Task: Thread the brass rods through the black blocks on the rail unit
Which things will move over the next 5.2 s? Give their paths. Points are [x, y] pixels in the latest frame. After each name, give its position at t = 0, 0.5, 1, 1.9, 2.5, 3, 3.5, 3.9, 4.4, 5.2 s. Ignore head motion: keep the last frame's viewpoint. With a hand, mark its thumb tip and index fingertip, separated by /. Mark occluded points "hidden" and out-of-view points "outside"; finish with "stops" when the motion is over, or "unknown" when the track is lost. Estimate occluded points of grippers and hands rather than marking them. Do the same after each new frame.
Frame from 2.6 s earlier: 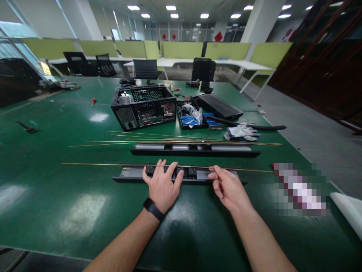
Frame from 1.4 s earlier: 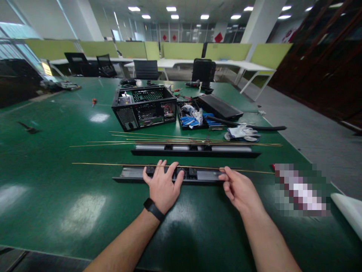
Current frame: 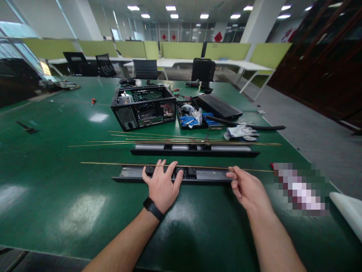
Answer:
long thin brass rod: [192, 167] [170, 166] [197, 167] [170, 166] [186, 167] [194, 167] [169, 166] [179, 167] [210, 168] [171, 166]
right hand: [233, 167]/[232, 168] [207, 165]/[204, 168] [238, 169]/[237, 169] [208, 166]/[205, 168] [229, 167]/[228, 168] [239, 167]/[238, 168] [206, 164]/[205, 168] [221, 165]/[221, 169] [256, 169]/[256, 169] [211, 165]/[209, 168]

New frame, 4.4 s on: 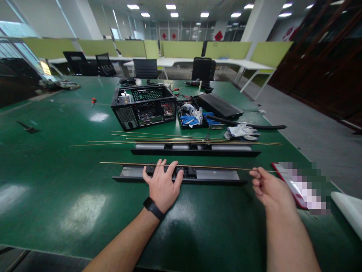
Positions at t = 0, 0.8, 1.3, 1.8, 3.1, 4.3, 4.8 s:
long thin brass rod: [210, 168] [171, 166] [183, 167] [204, 167] [183, 166] [168, 165] [190, 166]
right hand: [256, 168]/[256, 169] [211, 164]/[209, 168] [226, 166]/[224, 167] [250, 168]/[248, 168] [227, 165]/[226, 167] [207, 164]/[204, 168] [235, 167]/[232, 167]

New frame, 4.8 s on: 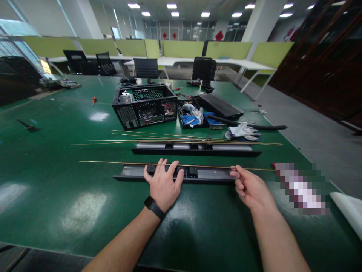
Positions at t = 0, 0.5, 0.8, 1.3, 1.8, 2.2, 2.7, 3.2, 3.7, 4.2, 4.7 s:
long thin brass rod: [191, 165] [192, 166] [193, 166] [172, 165] [171, 165] [176, 165] [201, 166] [183, 165] [167, 165] [191, 166] [195, 166]

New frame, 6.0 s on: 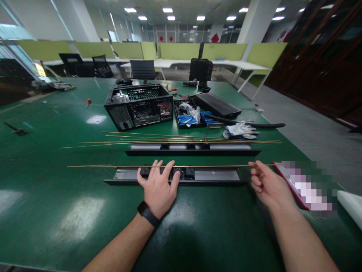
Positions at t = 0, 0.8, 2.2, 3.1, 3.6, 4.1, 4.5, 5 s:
long thin brass rod: hidden [180, 168] hidden [136, 166] [152, 167] [165, 169] [166, 169] [147, 167]

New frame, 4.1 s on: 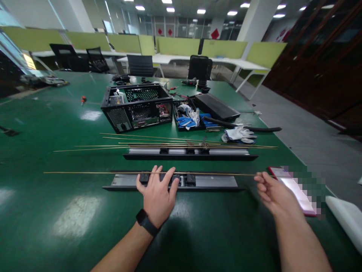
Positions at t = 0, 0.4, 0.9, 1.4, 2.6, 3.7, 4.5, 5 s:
long thin brass rod: [163, 173] [165, 173] [146, 173] [141, 172] [166, 173] [149, 172] [191, 173] [189, 172]
right hand: [260, 173]/[260, 174] [270, 175]/[269, 175] [240, 170]/[239, 173] [228, 171]/[226, 174] [258, 174]/[256, 175] [208, 169]/[205, 174] [261, 176]/[259, 177] [257, 175]/[256, 175]

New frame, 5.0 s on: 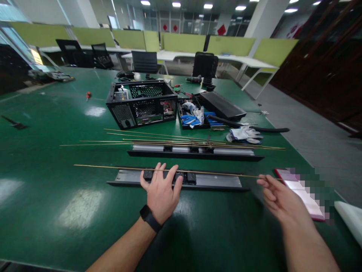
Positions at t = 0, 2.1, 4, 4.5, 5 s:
long thin brass rod: [192, 172] [178, 171] hidden [157, 170] [183, 172]
right hand: [264, 177]/[262, 177] [247, 173]/[243, 174] unknown

